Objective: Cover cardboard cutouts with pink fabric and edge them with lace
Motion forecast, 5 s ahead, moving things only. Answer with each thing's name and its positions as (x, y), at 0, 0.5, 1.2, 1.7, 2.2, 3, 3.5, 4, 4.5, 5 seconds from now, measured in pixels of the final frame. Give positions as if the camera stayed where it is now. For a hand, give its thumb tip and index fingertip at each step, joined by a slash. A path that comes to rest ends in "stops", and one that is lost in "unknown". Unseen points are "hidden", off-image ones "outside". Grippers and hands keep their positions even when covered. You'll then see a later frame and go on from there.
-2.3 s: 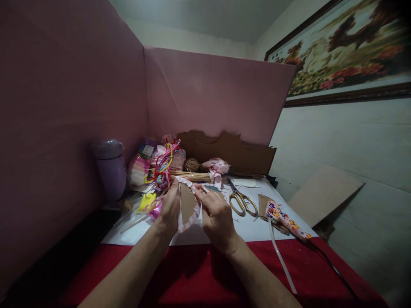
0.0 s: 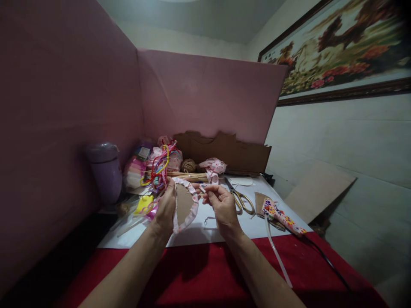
semicircular cardboard cutout with pink fabric: (185, 204) (186, 206) (186, 204) (186, 204) (186, 204) (188, 203) (189, 204) (196, 211) stops
floral hot glue gun: (279, 215) (279, 215) (279, 215) (279, 215) (279, 215) (278, 211) (285, 204) (253, 211) (236, 212) (232, 211)
left hand: (175, 177)/(193, 175) (181, 176)/(195, 174) (179, 177)/(189, 175) (178, 179)/(193, 178) (178, 180)/(193, 179) (180, 181)/(195, 182) (182, 181)/(196, 181) (192, 184)/(204, 188) (193, 185)/(203, 196) (193, 185)/(202, 196)
right hand: (207, 189)/(205, 189) (211, 187)/(212, 183) (208, 201)/(192, 187) (211, 192)/(202, 188) (216, 181)/(212, 196) (279, 217)/(278, 207) (284, 209)/(282, 200) (251, 218)/(244, 225) (230, 222)/(235, 238) (227, 219)/(230, 234)

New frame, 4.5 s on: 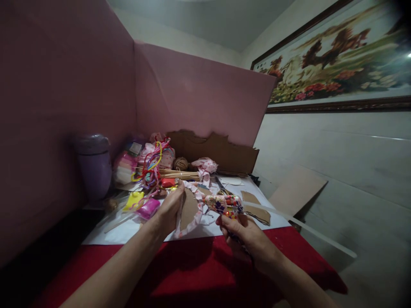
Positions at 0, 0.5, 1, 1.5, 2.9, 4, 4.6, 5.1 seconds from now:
floral hot glue gun: (227, 206) (224, 205) (223, 206) (223, 205) hidden (264, 212) stops
left hand: (187, 182)/(196, 192) (187, 182)/(195, 193) (187, 182)/(195, 194) (186, 181)/(194, 195) (186, 182)/(197, 190) (191, 182)/(202, 186) (189, 184)/(201, 194) (190, 184)/(200, 195)

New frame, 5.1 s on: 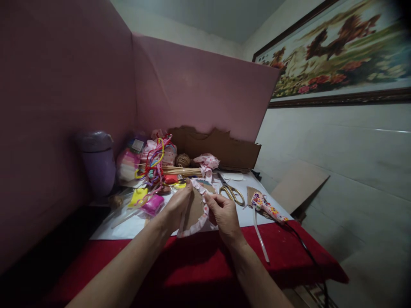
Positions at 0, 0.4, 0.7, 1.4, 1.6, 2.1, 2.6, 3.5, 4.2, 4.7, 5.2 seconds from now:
semicircular cardboard cutout with pink fabric: (195, 208) (204, 201) (203, 202) (203, 203) (201, 203) (202, 203) (202, 204) (202, 204) (201, 200) stops
left hand: (193, 180)/(203, 190) (207, 192)/(208, 193) (207, 190)/(209, 193) (207, 191)/(208, 194) (206, 191)/(207, 195) (208, 190)/(208, 193) (210, 191)/(210, 195) (209, 192)/(209, 193) (208, 202)/(211, 193) (211, 197)/(214, 197) unknown
right hand: (206, 194)/(205, 204) (217, 188)/(216, 202) (215, 190)/(214, 203) (213, 192)/(213, 204) (213, 193)/(210, 203) (213, 193)/(209, 201) (215, 192)/(213, 203) (231, 189)/(220, 192) (212, 195)/(211, 198) stops

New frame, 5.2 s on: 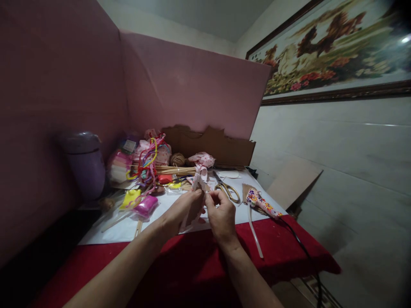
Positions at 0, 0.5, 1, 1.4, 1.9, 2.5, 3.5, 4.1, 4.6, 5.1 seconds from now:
floral hot glue gun: (261, 202) (261, 202) (261, 202) (261, 202) (259, 199) (261, 196) (224, 200) (221, 198) (224, 197) (243, 185)
right hand: (207, 193)/(206, 198) (212, 201)/(201, 191) (215, 198)/(206, 189) (241, 191)/(237, 207) (259, 206)/(263, 200) (263, 203)/(266, 201) (227, 211)/(232, 223) (224, 206)/(229, 221) (227, 205)/(232, 222) (245, 196)/(249, 216)

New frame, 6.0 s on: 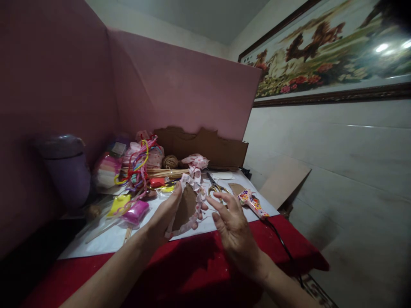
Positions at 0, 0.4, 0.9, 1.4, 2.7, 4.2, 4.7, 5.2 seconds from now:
semicircular cardboard cutout with pink fabric: (186, 207) (186, 208) (185, 209) (186, 208) (182, 205) (179, 202) (178, 202) (175, 201)
left hand: (184, 181)/(203, 193) (186, 184)/(203, 196) (187, 187)/(200, 196) (187, 185)/(202, 194) (181, 185)/(195, 189) (175, 181)/(193, 187) (172, 180)/(192, 187) (173, 181)/(183, 189)
right hand: (217, 212)/(208, 196) (207, 212)/(200, 192) (201, 211)/(195, 193) (207, 207)/(200, 189) (200, 224)/(191, 207) (209, 216)/(199, 210) (216, 197)/(215, 215) (226, 191)/(228, 203)

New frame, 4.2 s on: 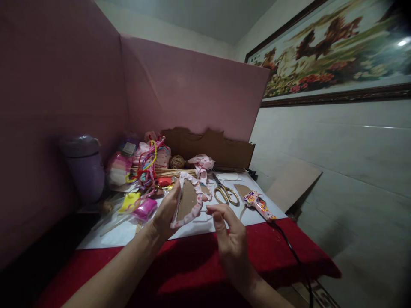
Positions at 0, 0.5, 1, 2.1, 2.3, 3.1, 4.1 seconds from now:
semicircular cardboard cutout with pink fabric: (187, 201) (186, 201) (182, 200) (194, 222) stops
left hand: (183, 180)/(200, 186) (180, 179)/(199, 187) (180, 180)/(190, 188) (192, 196)/(193, 194) (197, 190)/(201, 188) (200, 184)/(197, 196) (198, 190)/(200, 193)
right hand: (216, 215)/(206, 209) (223, 197)/(221, 214) (233, 191)/(234, 203) (205, 179)/(205, 193) (212, 178)/(205, 193) (203, 181)/(207, 190) (202, 182)/(207, 198)

